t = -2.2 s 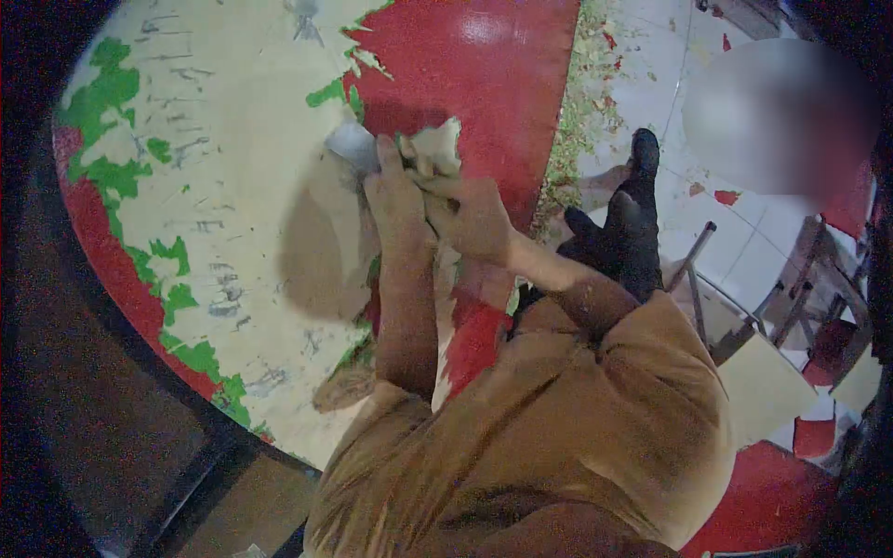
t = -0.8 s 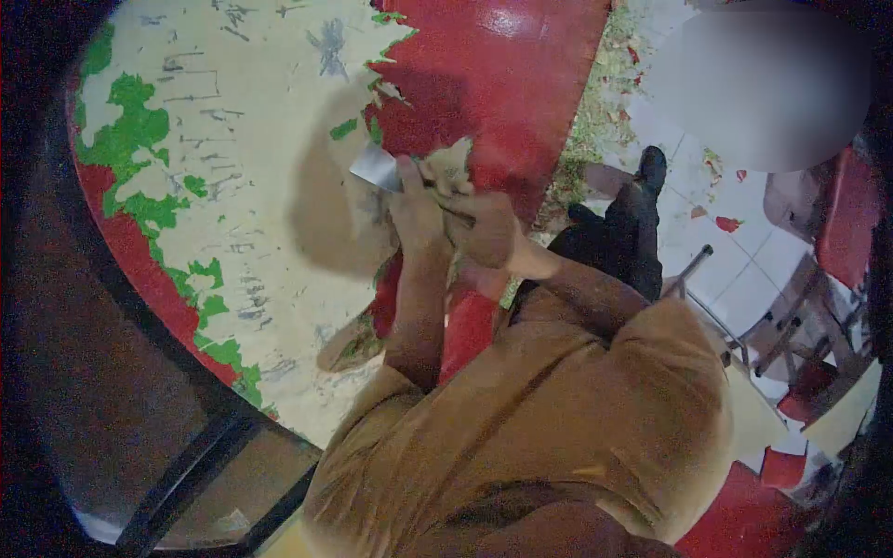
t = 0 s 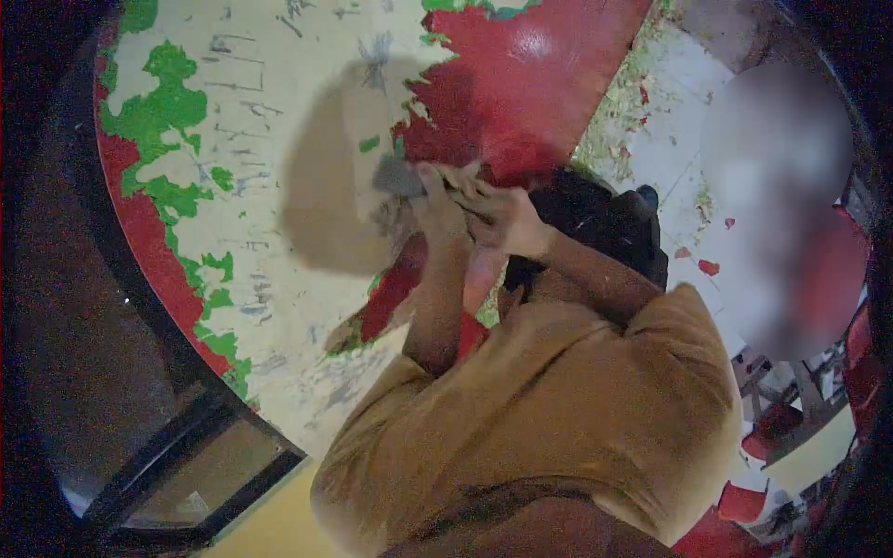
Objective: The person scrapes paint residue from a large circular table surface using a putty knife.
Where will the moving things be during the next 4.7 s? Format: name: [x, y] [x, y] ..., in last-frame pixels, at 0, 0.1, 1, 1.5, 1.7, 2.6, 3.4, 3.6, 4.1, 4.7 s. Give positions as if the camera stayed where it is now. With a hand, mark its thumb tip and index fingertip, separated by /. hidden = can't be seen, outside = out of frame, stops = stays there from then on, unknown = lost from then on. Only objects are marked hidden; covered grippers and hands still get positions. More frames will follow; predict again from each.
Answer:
metal putty knife: [430, 187] [424, 178] [443, 171] [427, 164] [439, 177] [413, 169] [400, 206] [432, 218] [609, 131] [568, 311]
left hand: [416, 160]/[444, 172] [412, 148]/[440, 160] [432, 147]/[464, 162] [414, 143]/[446, 158] [407, 145]/[445, 159] [384, 152]/[437, 162] [386, 198]/[429, 201] [418, 200]/[452, 190] [353, 249]/[327, 230] [385, 303]/[361, 297]
right hand: [460, 219]/[445, 192] [461, 214]/[448, 190] [482, 205]/[471, 183] [468, 195]/[450, 171] [476, 200]/[461, 180] [463, 209]/[447, 185] [452, 232]/[432, 218] [474, 229]/[459, 220] [624, 191]/[619, 143] [567, 332]/[571, 295]

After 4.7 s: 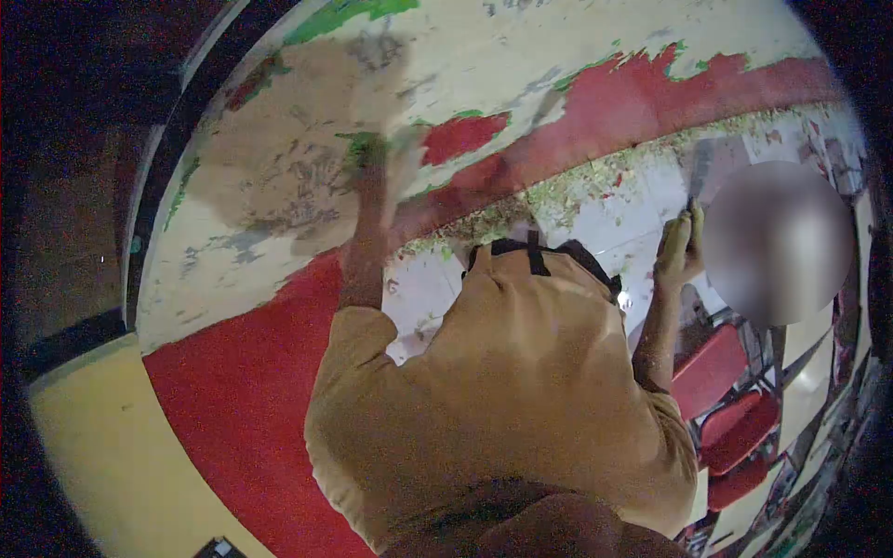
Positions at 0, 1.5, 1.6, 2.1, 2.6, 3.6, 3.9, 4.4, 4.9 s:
metal putty knife: [689, 205] [551, 309] [564, 327] [573, 366] [598, 316] [493, 223] [493, 193] [593, 97] [604, 86]
left hand: [401, 158]/[400, 129] [417, 154]/[439, 133] [440, 153]/[470, 135] [463, 180]/[484, 172] [380, 229]/[395, 216] [325, 238]/[334, 231] [461, 185]/[483, 178] [612, 79]/[615, 91] [621, 70]/[619, 93]
right hand: [685, 217]/[691, 198] [546, 324]/[558, 303] [559, 342]/[570, 321] [572, 373]/[580, 358] [592, 325]/[598, 309] [499, 229]/[492, 220] [489, 213]/[498, 190] [588, 130]/[588, 115] [594, 119]/[594, 107]

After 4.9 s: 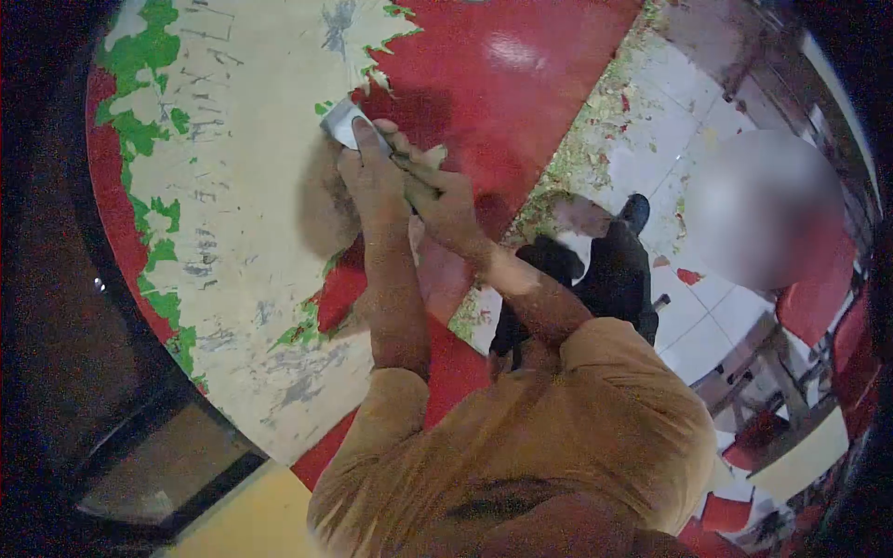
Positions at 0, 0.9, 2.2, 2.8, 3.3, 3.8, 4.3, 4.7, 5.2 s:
metal putty knife: [374, 146] [360, 119] [406, 171] [399, 155] [402, 161] [420, 150] [388, 139] [405, 194] [390, 195]
left hand: [357, 123]/[394, 134] [352, 92]/[384, 113] [395, 148]/[415, 162] [392, 125]/[418, 143] [406, 130]/[418, 140] [414, 136]/[434, 148] [416, 136]/[414, 140] [397, 172]/[413, 186] [409, 183]/[400, 184]
right hand: [408, 181]/[403, 162] [409, 170]/[407, 160] [435, 189]/[437, 185] [418, 179]/[420, 174] [425, 180]/[428, 167] [436, 173]/[437, 162] [424, 173]/[426, 171] [427, 217]/[424, 212] [425, 233]/[420, 224]

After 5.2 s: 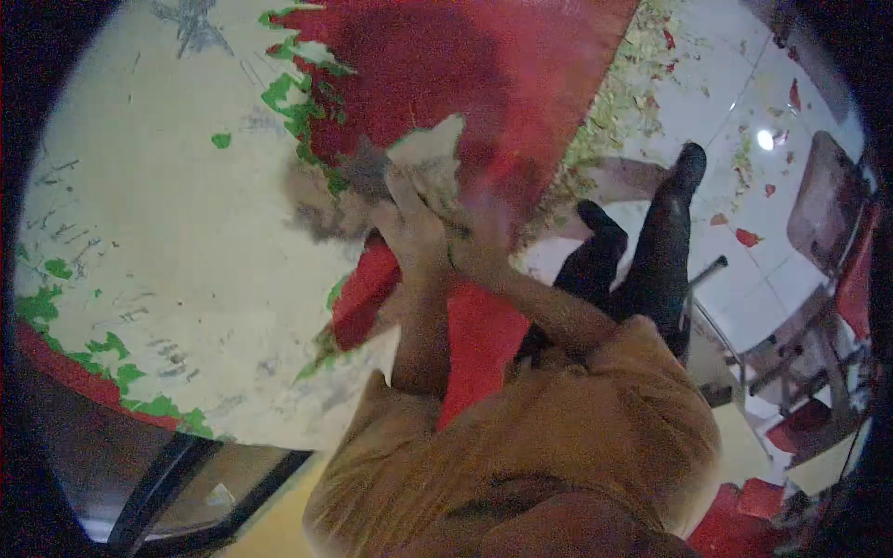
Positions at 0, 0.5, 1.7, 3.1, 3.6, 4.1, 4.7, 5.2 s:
metal putty knife: [398, 191] [386, 175] [407, 156] [374, 153] [392, 210] [419, 208] [822, 148] hidden
left hand: [416, 180]/[405, 179] [402, 173]/[424, 172] [425, 158]/[417, 154] [407, 157]/[390, 152] [394, 194]/[401, 193] [422, 186]/[408, 167] [405, 191]/[374, 160] [395, 156]/[326, 125]
right hand: [452, 228]/[444, 216] [433, 216]/[417, 197] [453, 210]/[442, 190] [428, 194]/[416, 176] [431, 236]/[419, 219] [450, 228]/[444, 206] [847, 204]/[799, 89] unknown

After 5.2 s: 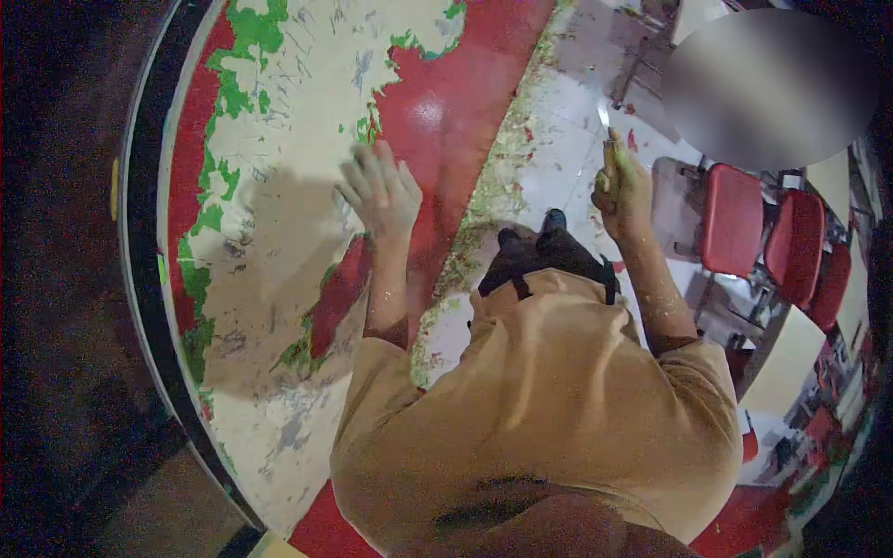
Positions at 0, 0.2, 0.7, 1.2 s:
metal putty knife: [608, 142] [585, 144] [522, 222] [512, 253]
left hand: [405, 162]/[388, 139] [421, 149]/[405, 122] [453, 193]/[458, 180] [394, 195]/[373, 175]
right hand: [620, 145]/[606, 133] [596, 166]/[583, 151] [539, 247]/[534, 228] [531, 273]/[525, 255]

